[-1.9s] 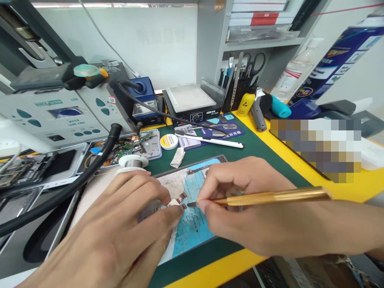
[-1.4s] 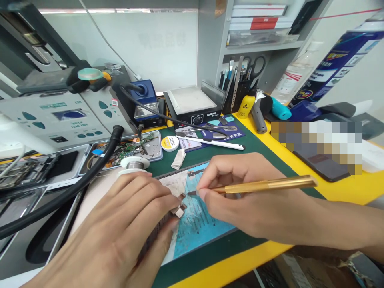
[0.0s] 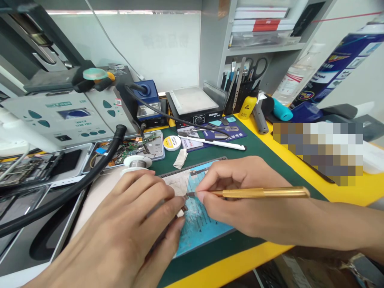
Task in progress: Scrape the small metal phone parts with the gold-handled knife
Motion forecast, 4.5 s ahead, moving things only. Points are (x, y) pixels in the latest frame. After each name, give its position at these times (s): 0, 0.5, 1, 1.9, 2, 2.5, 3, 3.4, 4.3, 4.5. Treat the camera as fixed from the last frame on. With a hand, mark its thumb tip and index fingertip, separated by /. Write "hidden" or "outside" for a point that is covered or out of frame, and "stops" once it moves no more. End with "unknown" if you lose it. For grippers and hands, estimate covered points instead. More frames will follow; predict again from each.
gold-handled knife: (251, 193) (255, 197) (242, 168) (228, 169) (229, 170) (227, 170) (227, 171) (226, 171) stops
left hand: (176, 221)/(184, 215) (177, 220)/(184, 214) (169, 224)/(187, 222) (165, 213)/(190, 215) (164, 214)/(190, 217) (163, 215)/(190, 217) (163, 216)/(191, 216) (165, 216)/(193, 216) stops
right hand: (208, 202)/(206, 206) (210, 202)/(207, 209) (210, 201)/(205, 196) (200, 207)/(200, 205) (201, 207)/(201, 206) (200, 207)/(201, 207) (200, 205)/(200, 206) (200, 207)/(200, 203) stops

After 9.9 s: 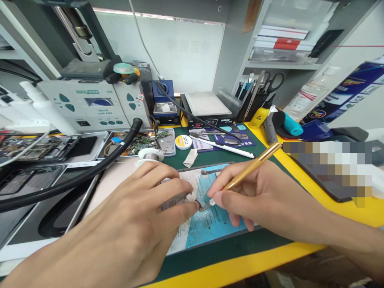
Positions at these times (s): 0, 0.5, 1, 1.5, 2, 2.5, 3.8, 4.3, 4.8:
gold-handled knife: (242, 175) (242, 176) (240, 175) (240, 174) (239, 173) (239, 173) (248, 168) (257, 157) (251, 160)
left hand: (178, 209)/(203, 213) (179, 209)/(203, 213) (180, 210)/(203, 212) (179, 211)/(204, 215) (180, 209)/(204, 214) (180, 211)/(204, 214) (177, 211)/(198, 211) (184, 210)/(195, 208) (192, 205)/(201, 193)
right hand: (215, 206)/(215, 203) (214, 205)/(213, 202) (216, 206)/(214, 201) (217, 206)/(214, 202) (215, 203)/(214, 199) (215, 202)/(213, 198) (219, 190)/(220, 192) (223, 170)/(224, 175) (221, 180)/(221, 181)

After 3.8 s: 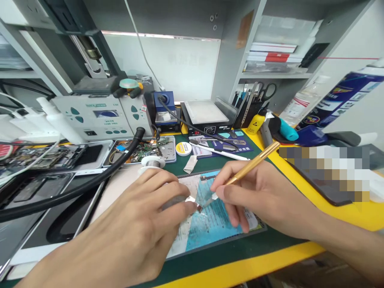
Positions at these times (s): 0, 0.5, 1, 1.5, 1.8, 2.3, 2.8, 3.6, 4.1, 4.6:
gold-handled knife: (242, 174) (250, 164) (244, 166) (246, 167) (280, 130) (283, 115) (275, 115) (270, 119) (238, 135) (221, 146)
left hand: (178, 214)/(197, 215) (184, 214)/(194, 212) (191, 209)/(199, 198) (183, 199)/(189, 213) (160, 174)/(169, 176) (136, 162)/(128, 153) (190, 166)/(183, 156) (188, 167)/(185, 159) (187, 166)/(183, 158) (189, 165)/(187, 157)
right hand: (215, 195)/(217, 196) (219, 176)/(220, 180) (217, 185)/(218, 186) (222, 180)/(208, 179) (246, 128)/(242, 157) (259, 109)/(246, 120) (257, 110)/(243, 111) (249, 115)/(237, 124) (220, 144)/(214, 144) (208, 159)/(205, 153)

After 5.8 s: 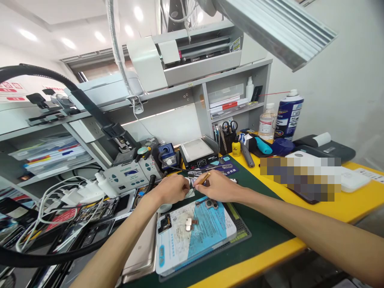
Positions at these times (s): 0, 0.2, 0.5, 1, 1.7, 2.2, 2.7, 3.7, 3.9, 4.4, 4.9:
right hand: (193, 189)/(197, 189) (193, 187)/(199, 190) (195, 186)/(198, 190) (192, 190)/(198, 193) (201, 192)/(194, 195) (202, 187)/(196, 191) (201, 189)/(194, 194) (200, 187)/(196, 190) (201, 189)/(194, 191) (202, 192)/(193, 193) (201, 195)/(192, 196)

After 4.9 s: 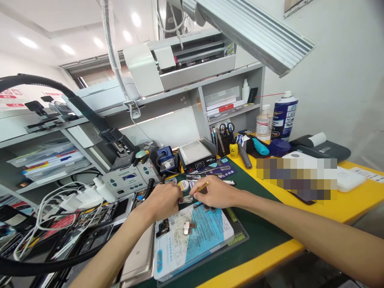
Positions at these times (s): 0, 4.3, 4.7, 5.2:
gold-handled knife: (199, 190) (198, 187) (199, 188) (203, 183)
right hand: (198, 197)/(190, 199) (189, 195)/(188, 191) (190, 195)/(189, 192) (196, 187)/(192, 192)

